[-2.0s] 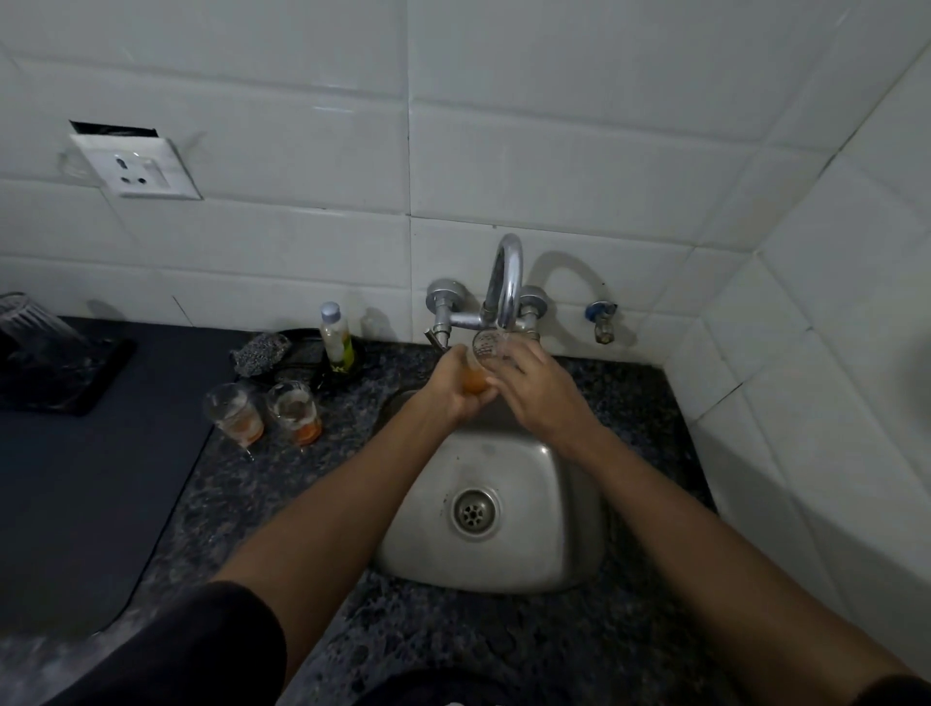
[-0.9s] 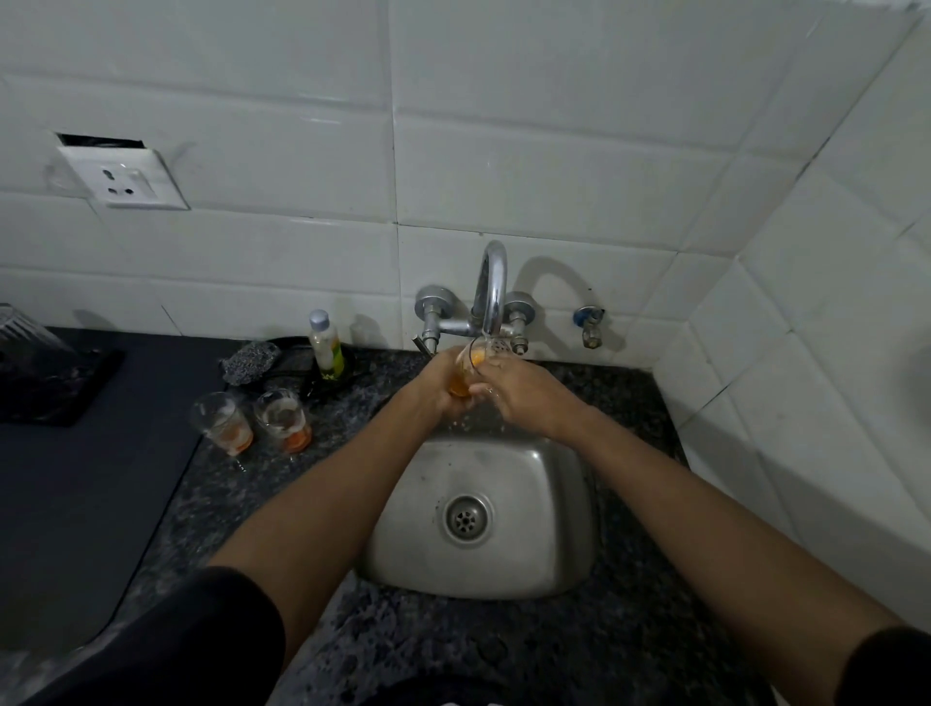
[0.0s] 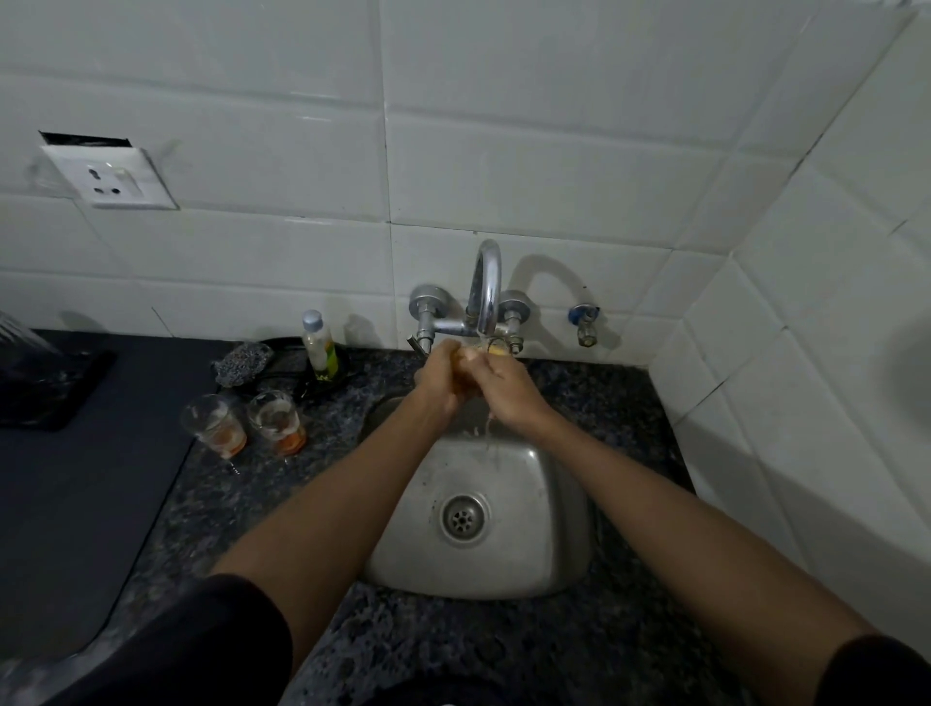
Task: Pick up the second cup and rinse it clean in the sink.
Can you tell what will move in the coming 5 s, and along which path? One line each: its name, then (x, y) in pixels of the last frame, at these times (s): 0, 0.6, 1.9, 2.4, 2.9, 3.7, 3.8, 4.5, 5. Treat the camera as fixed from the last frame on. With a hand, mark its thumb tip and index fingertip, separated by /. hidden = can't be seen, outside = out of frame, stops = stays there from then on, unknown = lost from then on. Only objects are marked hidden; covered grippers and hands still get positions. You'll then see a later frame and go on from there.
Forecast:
small clear glass cup: (477, 362) (473, 363) (471, 364) (464, 366) (463, 392) (468, 374) stops
left hand: (470, 351)/(477, 362) (467, 346)/(476, 353) (461, 345)/(479, 351) (457, 349)/(452, 350) (459, 347)/(451, 327) (461, 344)/(471, 356) (470, 345)/(471, 358) (464, 337)/(475, 347) (466, 335)/(470, 343)
right hand: (468, 351)/(459, 372) (464, 375)/(460, 376) (459, 363)/(455, 370) (473, 363)/(464, 363) (474, 375)/(479, 373) (462, 394)/(475, 354) (465, 397)/(473, 356) (462, 394)/(465, 346) (456, 392)/(469, 344)

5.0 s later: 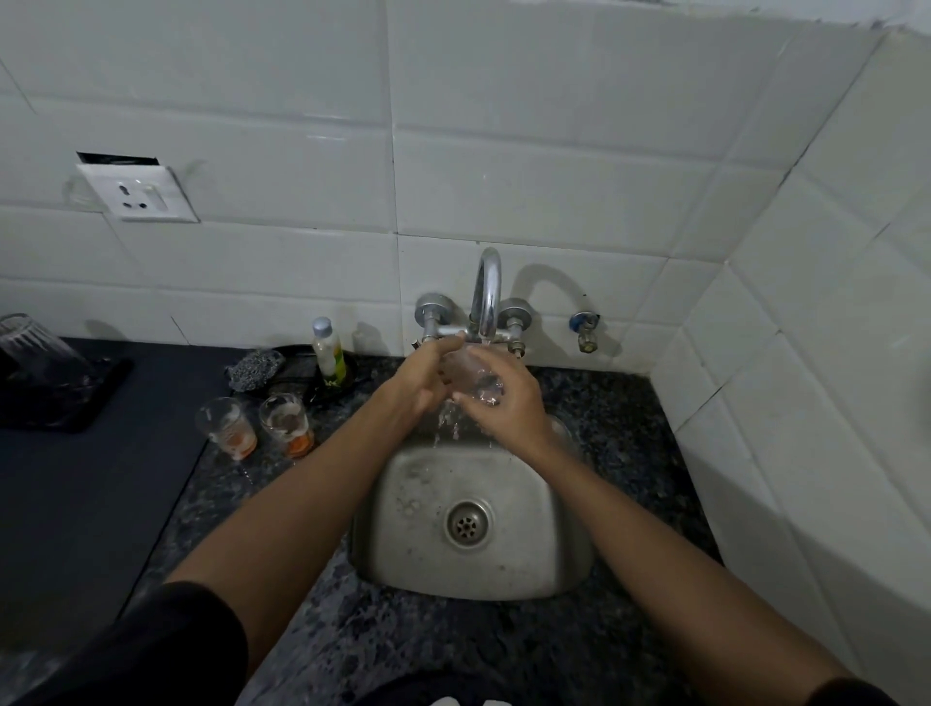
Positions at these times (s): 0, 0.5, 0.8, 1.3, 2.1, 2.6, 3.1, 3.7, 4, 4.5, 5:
small clear glass cup: (474, 376) (480, 366) (475, 364) (469, 373) (471, 373) (471, 374) (472, 372) (494, 375) (486, 382) (500, 391) (494, 392)
left hand: (468, 339)/(472, 347) (467, 334)/(474, 344) (463, 330)/(471, 340) (471, 336)/(481, 347) (472, 336)/(483, 347) (466, 336)/(479, 351) (475, 338)/(485, 358) (476, 354)/(472, 338) (472, 410)/(471, 340) (467, 397)/(488, 350) (464, 396)/(478, 355)
right hand: (458, 393)/(470, 347) (466, 382)/(483, 342) (459, 378)/(482, 340) (470, 399)/(466, 351) (464, 397)/(467, 354) (466, 398)/(474, 350) (477, 405)/(457, 372) (481, 385)/(496, 367) (481, 391)/(493, 376) (481, 402)/(497, 371) (475, 409)/(498, 374)

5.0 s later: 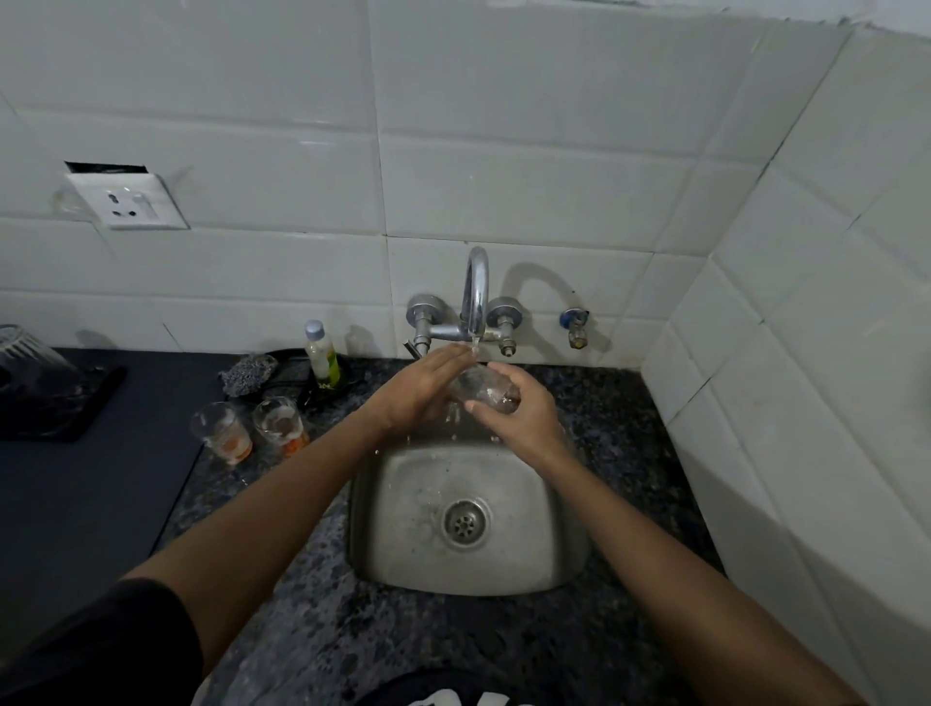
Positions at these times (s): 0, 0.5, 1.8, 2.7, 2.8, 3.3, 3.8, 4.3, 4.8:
small clear glass cup: (486, 389) (484, 389) (483, 379) (484, 385) (478, 390) (483, 381) (487, 380) (483, 388) (468, 373)
left hand: (456, 394)/(469, 353) (460, 390)/(471, 354) (474, 395)/(483, 356) (470, 365)/(479, 368) (472, 368)/(476, 373) (481, 358)/(487, 363) (476, 367)/(485, 358) (474, 407)/(486, 360) (483, 399)/(471, 364)
right hand: (467, 406)/(489, 371) (472, 389)/(483, 373) (479, 382)/(495, 366) (476, 399)/(491, 368) (482, 385)/(491, 373) (481, 395)/(493, 363) (486, 388)/(502, 366) (479, 399)/(498, 368) (477, 396)/(479, 387)

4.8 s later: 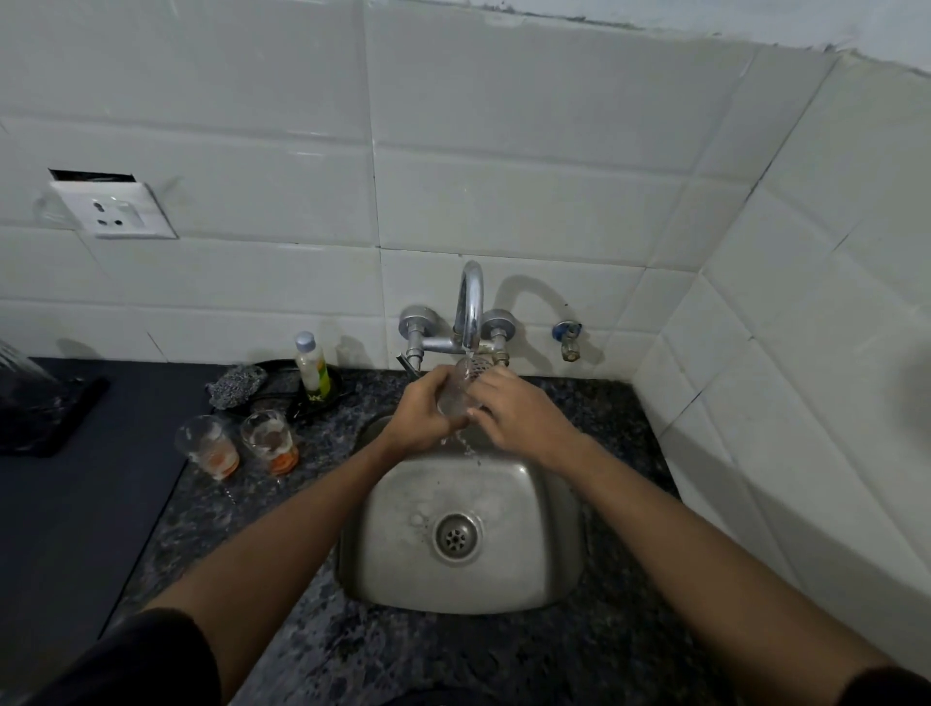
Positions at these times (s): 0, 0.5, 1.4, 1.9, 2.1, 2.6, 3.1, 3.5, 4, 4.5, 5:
small clear glass cup: (461, 387) (464, 389) (453, 395) (455, 390) (455, 396) (459, 399) (461, 395) (456, 390) (462, 409) stops
left hand: (476, 413)/(465, 378) (475, 423)/(480, 375) (470, 424)/(470, 377) (463, 419)/(457, 377) (468, 429)/(468, 379) (464, 428)/(472, 382) (469, 428)/(468, 378) (470, 412)/(452, 382) (451, 415)/(457, 383) (416, 380)/(397, 326) (413, 374)/(409, 373)
right hand: (471, 411)/(473, 401) (471, 417)/(477, 411) (465, 418)/(468, 419) (451, 405)/(461, 416) (463, 414)/(470, 422) (480, 417)/(472, 420) (478, 418)/(463, 419) (456, 383)/(456, 381) (444, 415)/(461, 404) (436, 427)/(458, 403) (445, 431)/(458, 393)

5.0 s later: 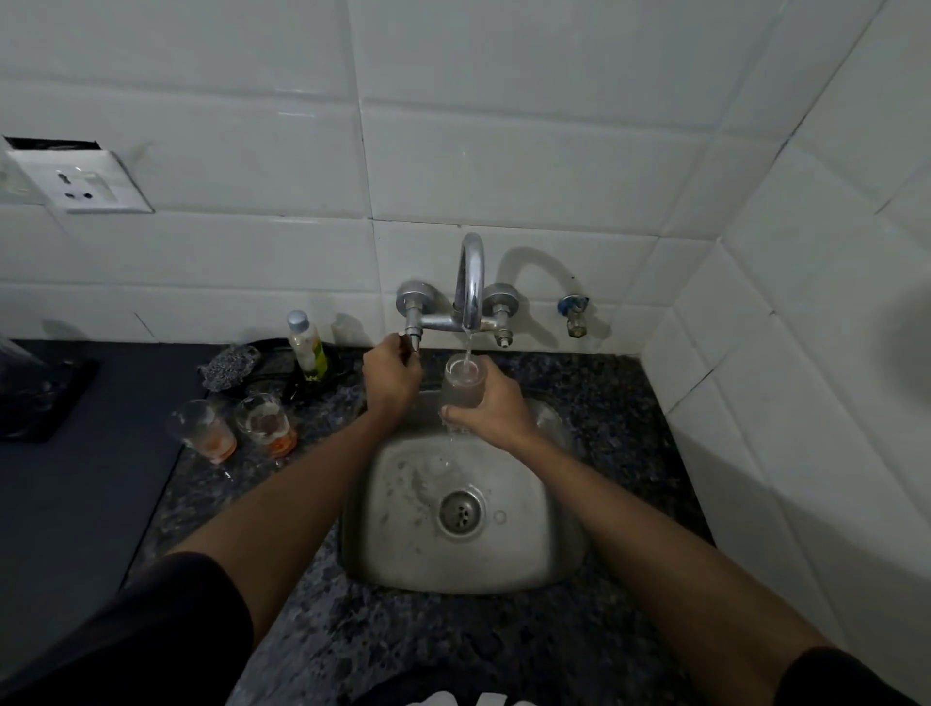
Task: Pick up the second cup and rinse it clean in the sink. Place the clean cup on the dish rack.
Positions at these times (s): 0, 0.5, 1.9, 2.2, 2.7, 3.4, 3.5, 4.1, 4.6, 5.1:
small clear glass cup: (463, 389) (465, 387) (446, 407) (415, 403) (119, 399) outside outside outside outside outside
left hand: (411, 355)/(407, 354) (411, 350)/(411, 353) (401, 402)/(383, 360) (357, 396)/(344, 362) (73, 462)/(29, 439) outside outside outside (61, 489)/(24, 475) (187, 513)/(153, 493)
right hand: (446, 415)/(460, 375) (445, 414)/(461, 376) (428, 435)/(446, 400) (391, 430)/(414, 392) (82, 434)/(122, 387) outside outside outside (46, 424)/(54, 394) (193, 450)/(170, 406)

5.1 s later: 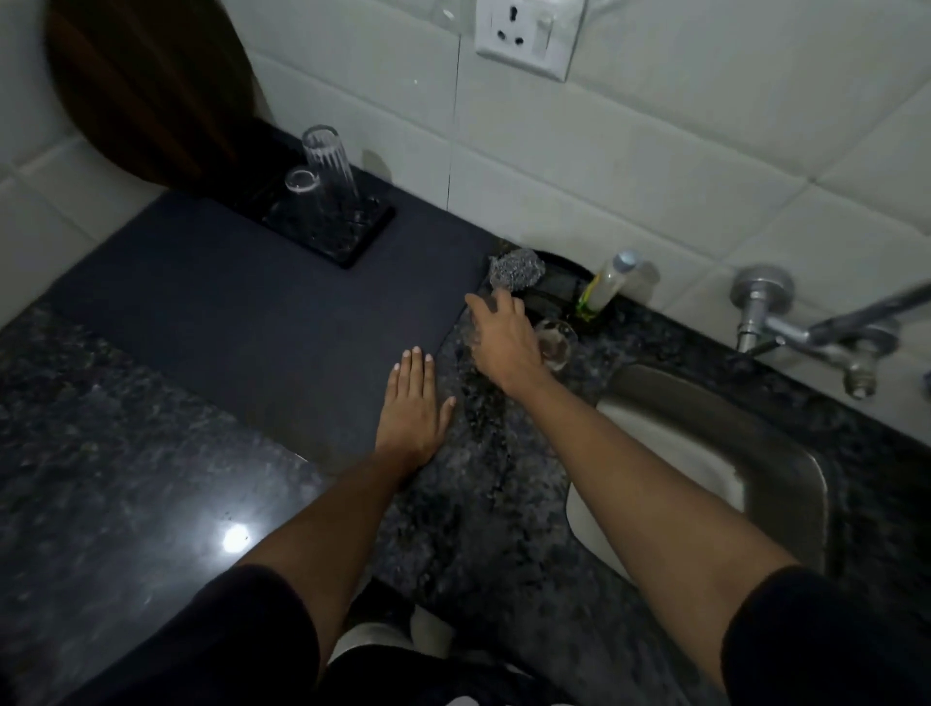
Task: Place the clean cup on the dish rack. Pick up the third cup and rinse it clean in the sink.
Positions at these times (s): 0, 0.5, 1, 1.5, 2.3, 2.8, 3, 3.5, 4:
small glass cup with orange residue: (482, 333) (505, 372) (735, 467) (856, 398) (855, 401) (838, 410) (838, 404) (832, 400) (828, 402)
small metal tap handle: (756, 348) (756, 348) (756, 348) (774, 341) (780, 348) (791, 357) stops
left hand: (448, 396)/(421, 361) (453, 410)/(431, 374) (666, 465)/(663, 434) (778, 349)/(755, 341) (772, 342)/(748, 366) (846, 389)/(870, 409) (825, 382)/(852, 401) (830, 368)/(854, 388) (823, 371)/(862, 409)
right hand: (476, 344)/(473, 292) (486, 395)/(517, 345) (701, 483)/(744, 452) (822, 407)/(881, 393) (821, 409)/(885, 387) (839, 433)/(878, 395) (860, 444)/(840, 433) (871, 408)/(840, 410) (840, 442)/(826, 424)

